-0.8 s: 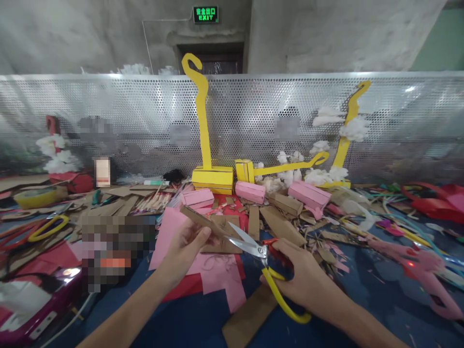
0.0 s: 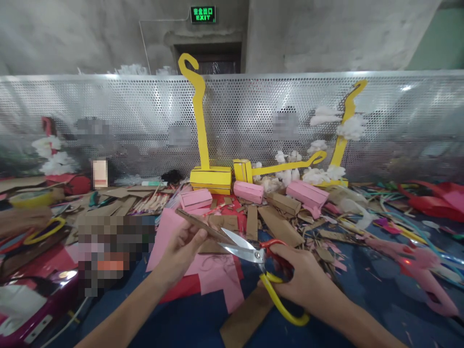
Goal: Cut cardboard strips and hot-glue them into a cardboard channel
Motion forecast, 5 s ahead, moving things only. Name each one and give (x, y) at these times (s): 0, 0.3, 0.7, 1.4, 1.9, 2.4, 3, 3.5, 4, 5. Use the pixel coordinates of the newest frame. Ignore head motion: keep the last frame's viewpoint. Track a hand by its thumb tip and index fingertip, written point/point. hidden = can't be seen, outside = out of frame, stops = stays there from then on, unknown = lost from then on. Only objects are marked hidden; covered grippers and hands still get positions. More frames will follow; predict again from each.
scissors with red and yellow handles: (262, 261) (262, 261) (269, 251) (265, 239) stops
narrow brown cardboard strip: (203, 226) (203, 226) (206, 227) (217, 239) (233, 248) (245, 253) (246, 261) stops
wider brown cardboard strip: (246, 315) (246, 315) (246, 315) (251, 318) (243, 278) (247, 280) stops
left hand: (206, 228)/(209, 226) (206, 228)/(208, 225) (207, 227)/(210, 223) (220, 234)/(221, 236) (229, 246)/(228, 258) (231, 255)/(235, 257) (225, 262)/(228, 264) (226, 262)/(223, 271) (226, 259)/(228, 262) (225, 258)/(229, 259)
right hand: (264, 281)/(270, 266) (265, 277)/(269, 266) (264, 259)/(279, 259) (271, 312)/(260, 291) (264, 266)/(265, 252) (268, 251)/(262, 251) (270, 252)/(261, 252) (270, 258)/(261, 256) (269, 259)/(259, 252) (268, 259)/(256, 252)

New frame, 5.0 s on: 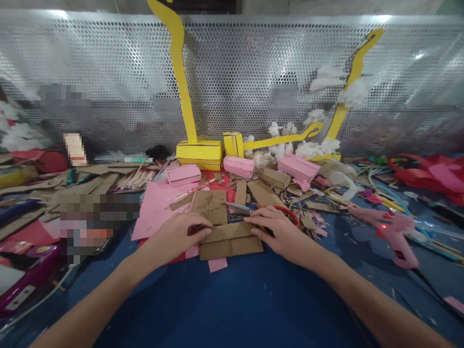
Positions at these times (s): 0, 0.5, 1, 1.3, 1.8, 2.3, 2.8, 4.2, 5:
narrow brown cardboard strip: (229, 231) (229, 232) (234, 224) (229, 223) (227, 228) (227, 225) (223, 219) (211, 221) (207, 195)
left hand: (211, 229)/(216, 230) (212, 230)/(216, 231) (214, 226)/(218, 222) (217, 229)/(219, 231) (217, 227)/(215, 238) (217, 223)/(218, 237) (214, 215)/(210, 227) (212, 198)/(216, 201) (212, 201)/(208, 211)
right hand: (254, 229)/(242, 223) (255, 229)/(246, 226) (257, 215)/(253, 216) (260, 213)/(252, 217) (252, 221)/(251, 225) (252, 219)/(252, 224) (249, 219)/(248, 222) (258, 223)/(264, 203) (261, 222)/(263, 204)

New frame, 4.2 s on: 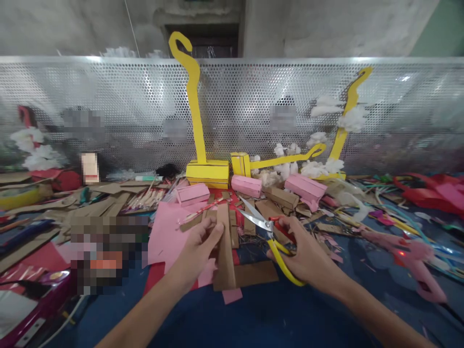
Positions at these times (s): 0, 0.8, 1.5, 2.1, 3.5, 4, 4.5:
scissors with red and yellow handles: (270, 231) (268, 234) (266, 237) (271, 232) (256, 256) stops
narrow brown cardboard strip: (225, 246) (221, 219) (221, 226) (227, 239) (238, 245) (232, 239) (237, 246)
left hand: (227, 223)/(229, 224) (227, 226)/(223, 235) (228, 229)/(225, 224) (229, 239)/(232, 230) (235, 237)/(237, 236) (224, 226)/(227, 221) (237, 241)/(241, 235)
right hand: (271, 248)/(275, 225) (274, 246)/(275, 228) (271, 249)/(270, 235) (270, 241)/(272, 231) (260, 271)/(267, 264) (261, 266)/(265, 258) (261, 273)/(265, 255)

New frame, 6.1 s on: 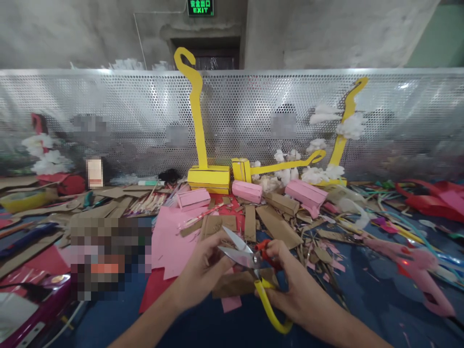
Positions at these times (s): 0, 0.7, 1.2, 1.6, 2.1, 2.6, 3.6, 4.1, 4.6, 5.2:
scissors with red and yellow handles: (256, 266) (266, 252) (274, 240) (274, 240) (273, 240) (271, 241) (269, 243) (260, 263) (266, 249) (270, 246)
narrow brown cardboard strip: (233, 253) (239, 261) (228, 257) (232, 254) (228, 251) (218, 239) (230, 244) (231, 243) (229, 252) (216, 226)
left hand: (237, 254)/(242, 252) (234, 242)/(235, 237) (229, 236)/(229, 234) (238, 252)/(237, 245) (234, 239)/(228, 226) (219, 228)/(220, 225) (235, 240)/(231, 245) (237, 248)/(238, 244) (229, 238)/(227, 226) (219, 227)/(218, 234)
right hand: (265, 286)/(265, 263) (264, 264)/(273, 259) (268, 249)/(272, 238) (268, 247)/(271, 237) (266, 249)/(269, 238) (267, 248)/(270, 239) (264, 254)/(268, 244) (263, 280)/(268, 257) (264, 265)/(271, 246) (264, 258)/(271, 245)

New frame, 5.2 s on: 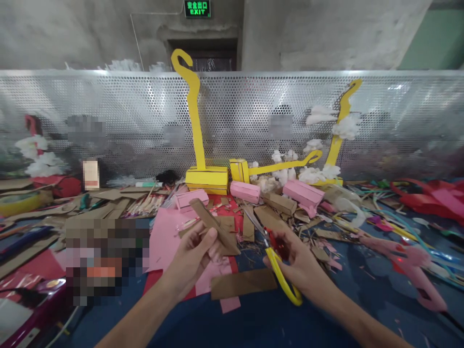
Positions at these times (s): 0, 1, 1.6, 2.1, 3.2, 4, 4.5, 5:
scissors with red and yellow handles: (268, 246) (261, 257) (261, 260) stops
narrow brown cardboard strip: (214, 227) (207, 224) (203, 223) (205, 225) stops
left hand: (217, 228)/(216, 235) (224, 235)/(224, 224) (220, 238)/(222, 230) (222, 241)/(222, 236) (227, 245)/(226, 239) stops
right hand: (262, 258)/(269, 245) (260, 275)/(260, 254) (260, 279)/(262, 258) (261, 287)/(277, 277) (259, 288)/(278, 279) (261, 288)/(269, 267) (258, 283)/(276, 275) (256, 285)/(277, 277)

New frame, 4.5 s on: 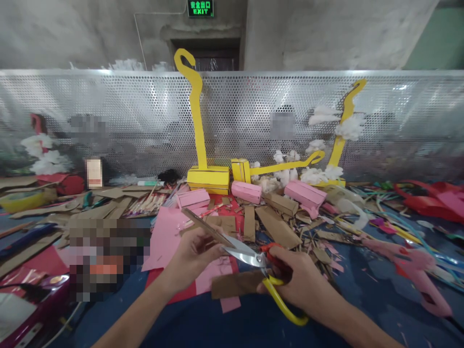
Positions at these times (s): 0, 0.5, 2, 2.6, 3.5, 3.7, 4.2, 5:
scissors with red and yellow handles: (263, 265) (263, 264) (266, 267) (266, 265) (271, 257) (272, 255) (271, 260) (270, 262)
narrow brown cardboard strip: (208, 229) (208, 227) (214, 236) (212, 235) (207, 232) (203, 231) (201, 240) (204, 237)
left hand: (228, 246)/(226, 239) (226, 244)/(225, 237) (232, 252)/(233, 244) (231, 250)/(229, 242) (229, 243)/(227, 239) (223, 239)/(220, 237) (224, 246)/(222, 242) (226, 244)/(224, 242)
right hand: (259, 283)/(277, 275) (256, 285)/(278, 278) (259, 287)/(272, 271) (260, 284)/(271, 267) (265, 267)/(276, 260) (267, 264)/(276, 253) (268, 267)/(277, 259) (268, 269)/(281, 266)

